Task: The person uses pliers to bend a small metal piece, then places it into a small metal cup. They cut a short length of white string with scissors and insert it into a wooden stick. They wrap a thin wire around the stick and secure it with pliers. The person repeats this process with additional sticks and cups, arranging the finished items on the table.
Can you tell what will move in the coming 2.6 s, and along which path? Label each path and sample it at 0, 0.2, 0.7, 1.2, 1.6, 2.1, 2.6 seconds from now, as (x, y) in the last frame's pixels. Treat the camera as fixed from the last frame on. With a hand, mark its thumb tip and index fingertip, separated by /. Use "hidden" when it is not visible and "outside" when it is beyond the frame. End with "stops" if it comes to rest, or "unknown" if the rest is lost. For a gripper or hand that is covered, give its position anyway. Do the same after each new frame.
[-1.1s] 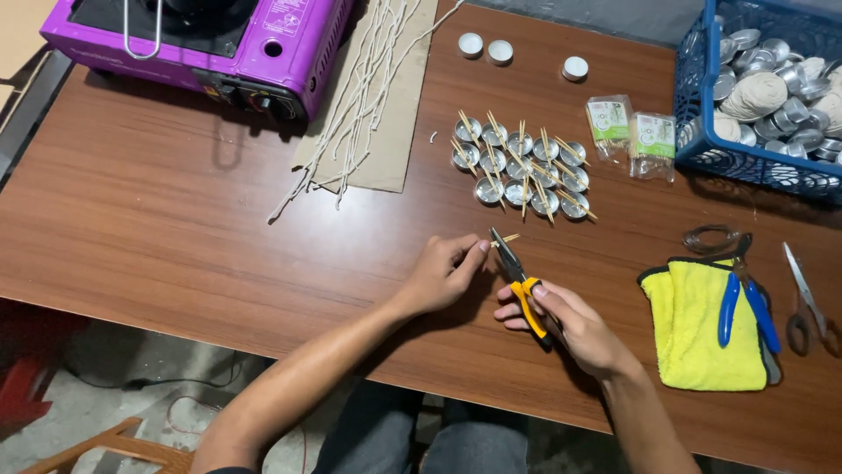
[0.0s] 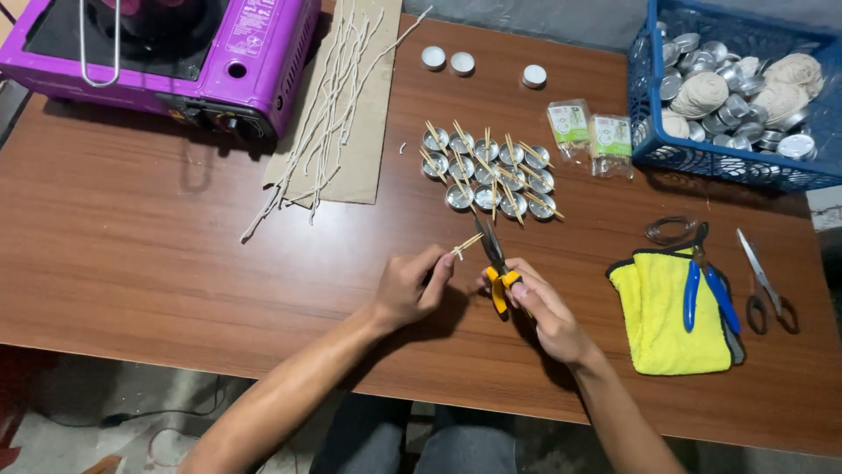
yellow-handled needle-nose pliers: (499, 273) (530, 258) (607, 222) (610, 219) stops
left hand: (453, 258)/(450, 278) (443, 247)/(445, 274) (455, 254)/(445, 279) (449, 247)/(442, 277) (445, 245)/(437, 275) stops
right hand: (514, 284)/(492, 301) (545, 274)/(516, 259) (598, 233)/(613, 238) (590, 227)/(620, 223) (784, 162)/(785, 164) (712, 110)/(685, 144) (741, 114)/(746, 104)

